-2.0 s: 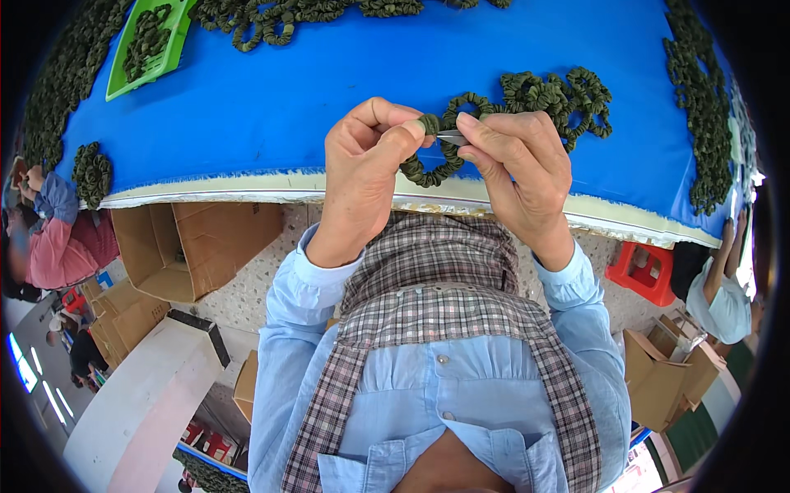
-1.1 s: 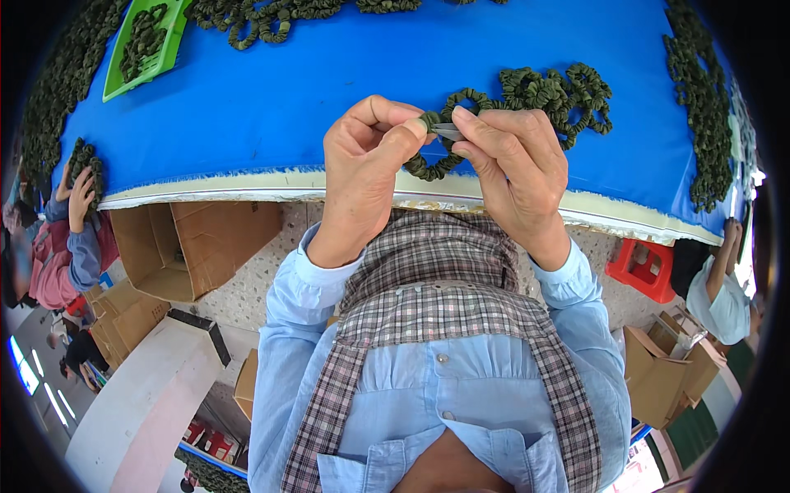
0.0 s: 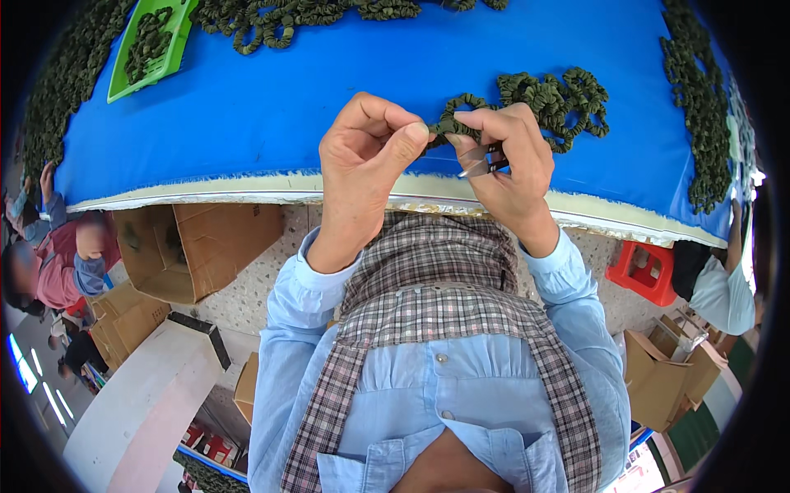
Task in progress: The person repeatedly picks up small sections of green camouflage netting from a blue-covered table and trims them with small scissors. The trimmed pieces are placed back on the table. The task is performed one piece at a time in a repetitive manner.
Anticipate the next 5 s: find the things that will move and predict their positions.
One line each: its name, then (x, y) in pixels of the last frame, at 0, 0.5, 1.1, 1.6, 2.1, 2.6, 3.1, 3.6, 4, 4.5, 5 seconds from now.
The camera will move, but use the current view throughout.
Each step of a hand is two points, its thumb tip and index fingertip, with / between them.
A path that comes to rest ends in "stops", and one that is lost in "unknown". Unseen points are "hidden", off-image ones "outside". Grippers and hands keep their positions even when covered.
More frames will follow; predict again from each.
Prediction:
small black thread snips: (486, 160) (470, 137) (462, 137) (490, 134) (482, 147) (484, 135) (464, 129) (503, 128) (483, 153) (475, 131) (540, 145)
dark green ruched fabric ring: (442, 129) (423, 121) (425, 123) (423, 120) (423, 117) (422, 119) (421, 120) (424, 123) (401, 123) (422, 127) (475, 129)
left hand: (423, 127)/(410, 119) (424, 132)/(398, 116) (429, 136)/(405, 123) (427, 137)/(404, 126) (425, 147)/(416, 144) (424, 134)/(400, 124) (429, 141)/(408, 125) (425, 140)/(404, 124) (411, 138)/(380, 120) (413, 129)/(401, 115) (416, 108)/(421, 105)
right hand: (452, 139)/(464, 114) (461, 154)/(474, 120) (457, 151)/(469, 119) (457, 142)/(472, 104) (442, 135)/(451, 126) (457, 145)/(470, 105) (461, 144)/(467, 114) (463, 133)/(466, 109) (434, 169)/(436, 155) (438, 131)/(441, 108) (495, 104)/(493, 106)

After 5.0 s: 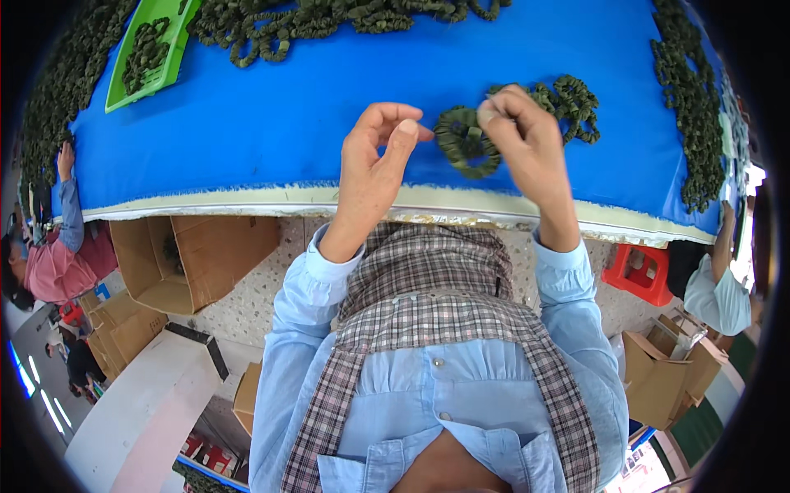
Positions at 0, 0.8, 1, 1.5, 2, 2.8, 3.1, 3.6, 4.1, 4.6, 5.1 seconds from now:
small black thread snips: (532, 155) (592, 170) (557, 162) (448, 145) (471, 119) (476, 75) (478, 56) (405, 91) (434, 102) (462, 160) (465, 169)
dark green ruched fabric ring: hidden hidden hidden hidden hidden hidden hidden (359, 90) (372, 115) (379, 145) (398, 148)
left hand: (410, 121)/(415, 117) (321, 240)/(324, 242) (324, 248)/(328, 251) (321, 203)/(324, 209) (316, 173)/(315, 178) (343, 101)/(315, 44) (318, 102)/(297, 61) (354, 89)/(345, 64) (357, 107)/(354, 82) (370, 125)/(371, 109) (382, 132)/(385, 112)
right hand: (487, 116)/(485, 118) (579, 153)/(588, 146) (519, 145)/(520, 128) (460, 138)/(455, 109) (471, 106)/(476, 86) (408, 19)/(399, 6) (455, 45)/(439, 33) (381, 97)/(395, 98) (380, 107)/(390, 75) (419, 152)/(423, 145) (422, 164)/(432, 155)

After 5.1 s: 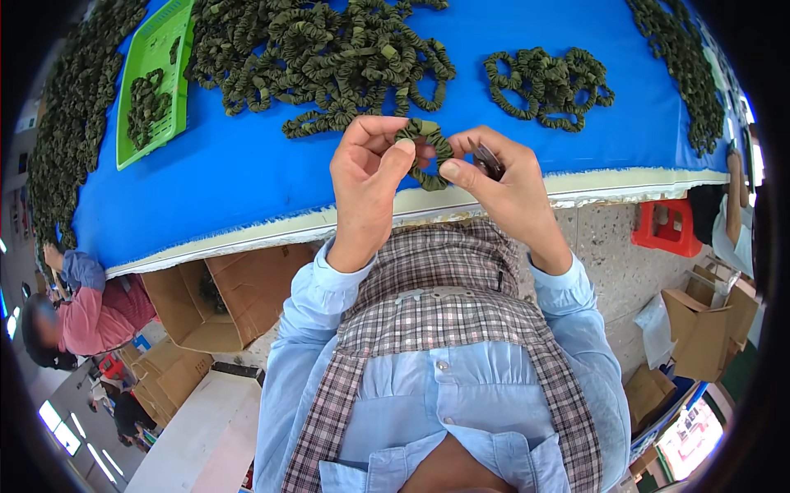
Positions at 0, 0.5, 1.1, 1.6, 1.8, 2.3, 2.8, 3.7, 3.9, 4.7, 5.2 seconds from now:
small black thread snips: (489, 161) (514, 163) (497, 168) (496, 157) (489, 154) (485, 147) (463, 147) (491, 148) (483, 148) (476, 133) (456, 144)
dark green ruched fabric ring: (423, 154) (427, 157) (439, 165) (439, 151) (424, 143) (420, 146) (422, 148) (449, 166) (442, 165) (444, 166) (416, 175)
left hand: (406, 142)/(403, 122) (410, 144)/(417, 134) (432, 161)/(428, 151) (429, 165)/(417, 151) (423, 158)/(407, 146) (424, 165)/(414, 157) (420, 167)/(422, 169) (441, 167)/(423, 134) (420, 150)/(420, 132) (409, 186)/(425, 193) (416, 159)/(410, 132)
right hand: (448, 165)/(455, 155) (470, 147)/(464, 137) (458, 161)/(454, 142) (453, 152)/(450, 128) (458, 164)/(469, 113) (467, 159)/(475, 130) (465, 160)/(468, 137) (455, 152)/(461, 138) (452, 154)/(459, 146) (462, 127)/(444, 132) (431, 156)/(430, 157)

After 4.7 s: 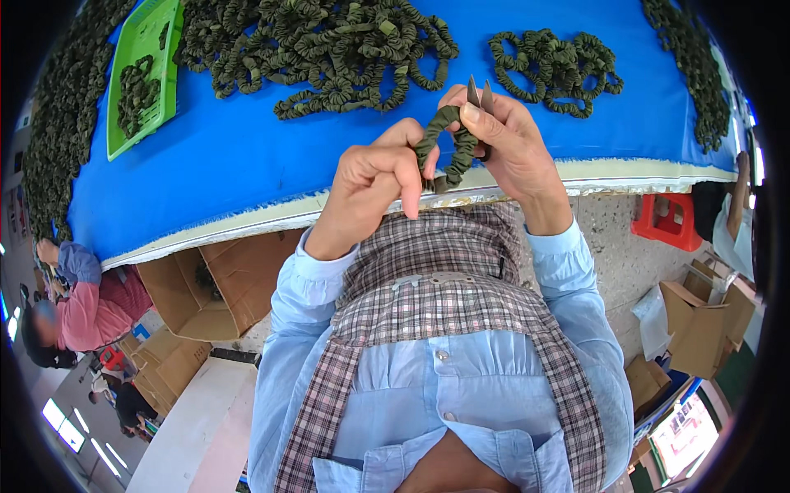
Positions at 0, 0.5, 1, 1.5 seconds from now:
small black thread snips: (480, 113) (458, 125) (484, 118) (467, 106)
dark green ruched fabric ring: (446, 148) (415, 158) (426, 141) (440, 138)
left hand: (407, 169)/(425, 177) (415, 141)/(409, 112) (413, 128)/(413, 116) (428, 147)/(436, 141)
right hand: (466, 107)/(446, 112) (431, 138)/(431, 138) (462, 133)/(458, 94) (459, 106)/(448, 91)

